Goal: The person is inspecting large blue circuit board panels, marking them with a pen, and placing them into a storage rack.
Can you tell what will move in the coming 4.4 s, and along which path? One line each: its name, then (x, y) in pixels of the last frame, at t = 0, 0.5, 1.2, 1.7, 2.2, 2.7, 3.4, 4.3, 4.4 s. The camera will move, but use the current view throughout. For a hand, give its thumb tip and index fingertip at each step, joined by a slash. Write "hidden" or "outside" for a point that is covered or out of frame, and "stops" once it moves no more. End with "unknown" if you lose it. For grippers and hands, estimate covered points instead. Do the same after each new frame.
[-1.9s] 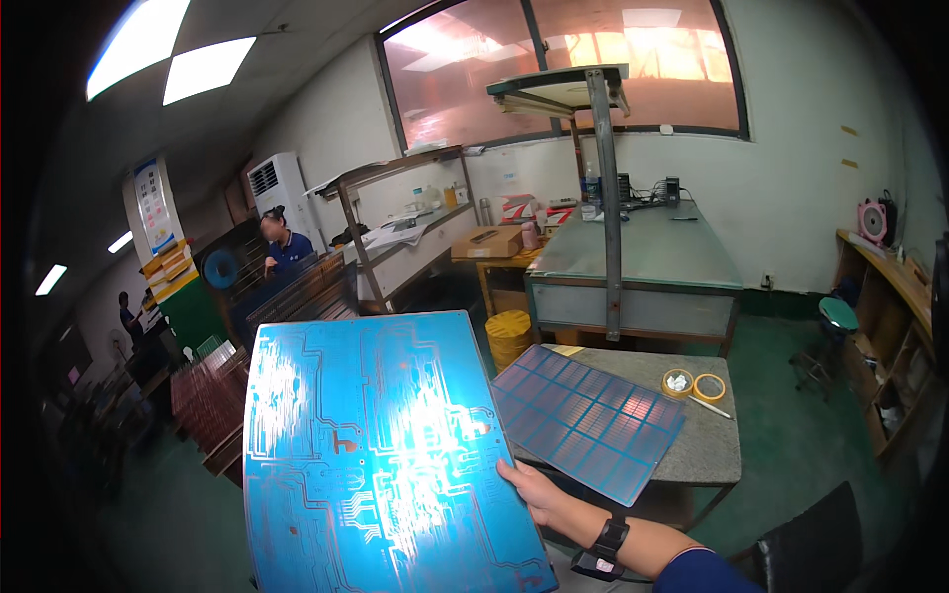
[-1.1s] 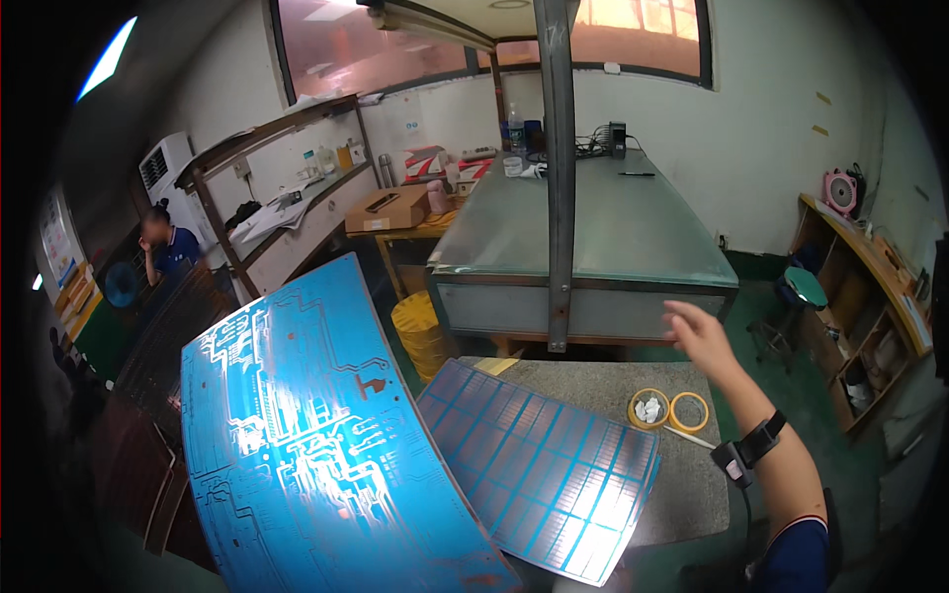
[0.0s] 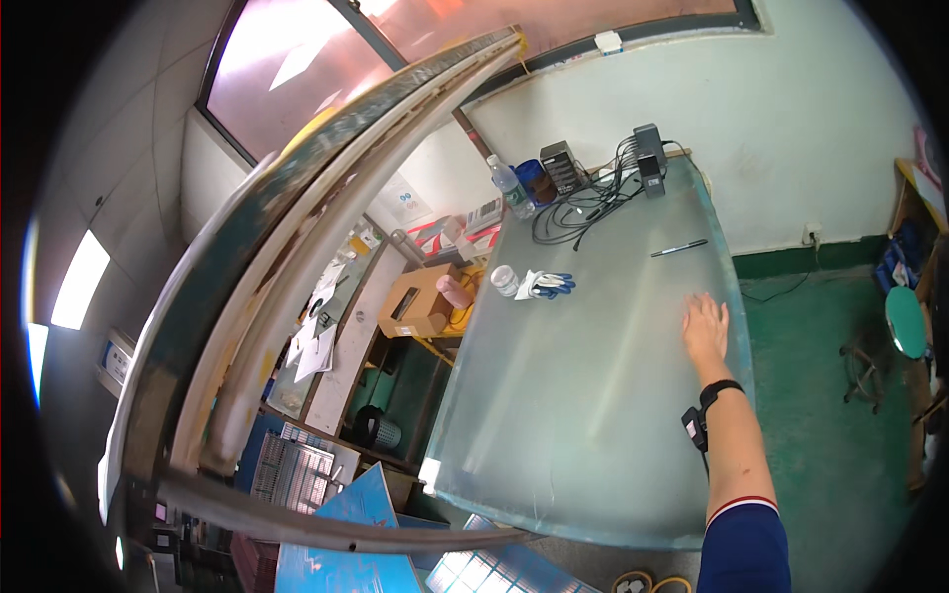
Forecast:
large blue circuit board panel: (348, 549) (337, 550) (354, 580) outside outside outside outside stops
black marker pen: (679, 248) (679, 248) (688, 316) (718, 393) outside outside outside outside outside
right hand: (687, 319)/(691, 298) (678, 268)/(677, 243) (690, 320)/(685, 311) (730, 386)/(730, 376) (660, 565)/(662, 540) outside outside outside outside

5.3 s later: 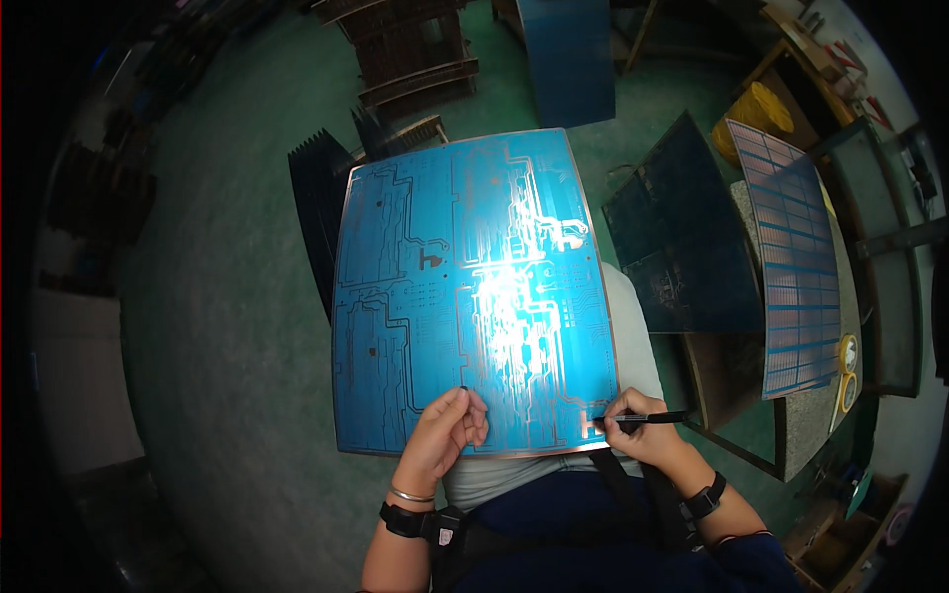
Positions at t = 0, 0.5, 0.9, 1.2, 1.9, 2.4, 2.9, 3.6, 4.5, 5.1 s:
black marker pen: (644, 418) (641, 418) (642, 417) (646, 411) (676, 423) (670, 424) (678, 419) (634, 483) (813, 401) (820, 403)
right hand: (604, 422)/(614, 418) (603, 422)/(613, 419) (602, 422)/(613, 418) (606, 419)/(615, 416) (637, 416)/(647, 416) (631, 419)/(643, 418) (631, 426)/(637, 422) (584, 495)/(559, 488) (796, 387)/(794, 389) (815, 400)/(835, 391)

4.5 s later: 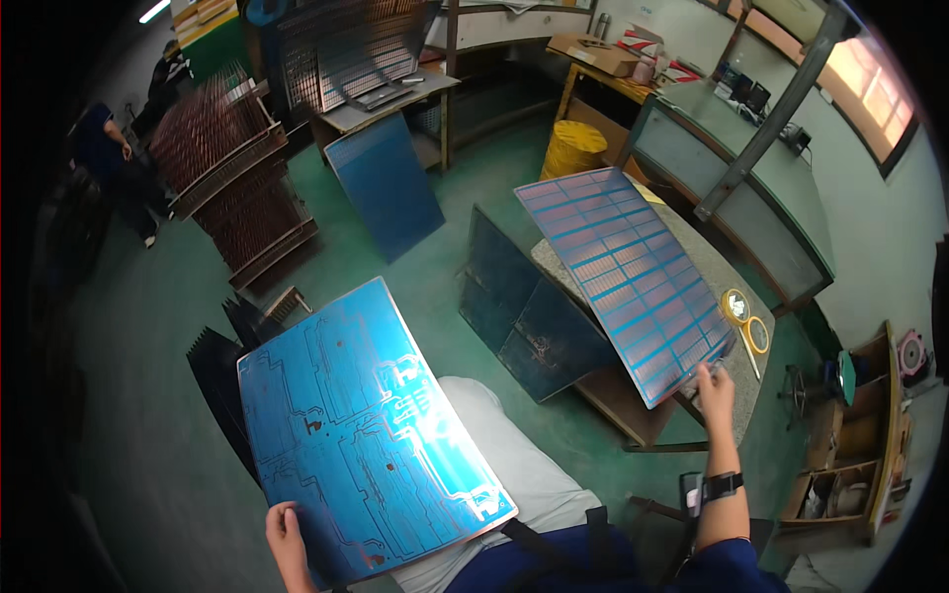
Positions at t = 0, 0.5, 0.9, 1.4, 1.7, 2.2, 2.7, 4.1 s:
large blue circuit board panel: (363, 433) (351, 428) (310, 403) (278, 389) (289, 369) (261, 356) (322, 408) (305, 348)
black marker pen: (706, 378) (729, 367) (726, 397) (726, 397) hidden hidden hidden hidden
left hand: (293, 511)/(295, 506) (267, 512)/(283, 522) (250, 543)/(264, 541) (245, 557)/(255, 552) (253, 557)/(264, 550) (231, 552)/(220, 536) (232, 564)/(231, 516) (308, 561)/(277, 524)
right hand: (689, 374)/(689, 375) (727, 364)/(743, 344) (523, 326)/(514, 300) (447, 299)/(425, 308) (467, 264)/(447, 275) (475, 214)/(455, 203) (525, 251)/(495, 227) (528, 350)/(517, 341)

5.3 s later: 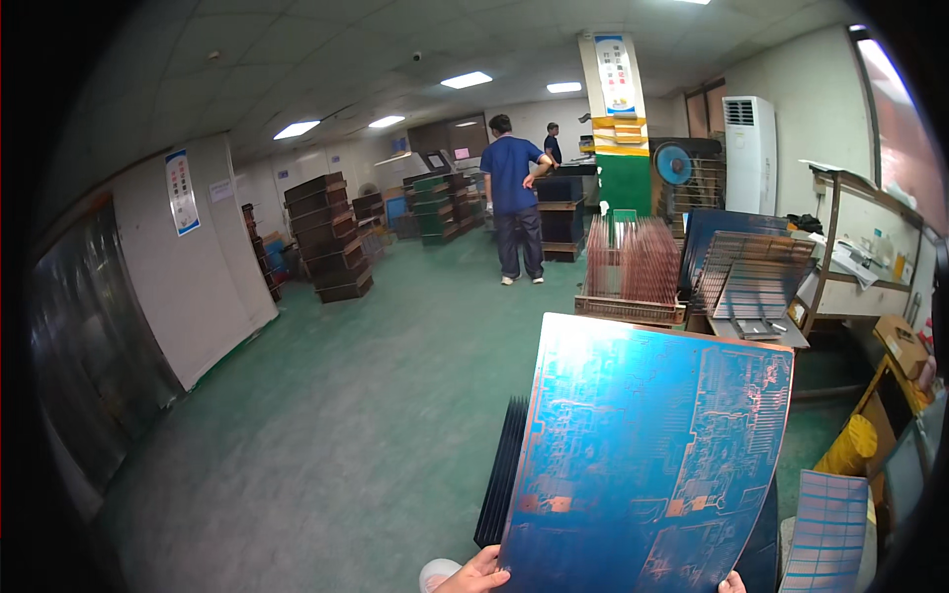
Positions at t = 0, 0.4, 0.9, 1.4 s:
large blue circuit board panel: (649, 460) (649, 463) (628, 473) (604, 472)
left hand: (508, 579)/(514, 547) (507, 582)/(512, 549) (492, 581)/(496, 548) (474, 563)/(464, 538)

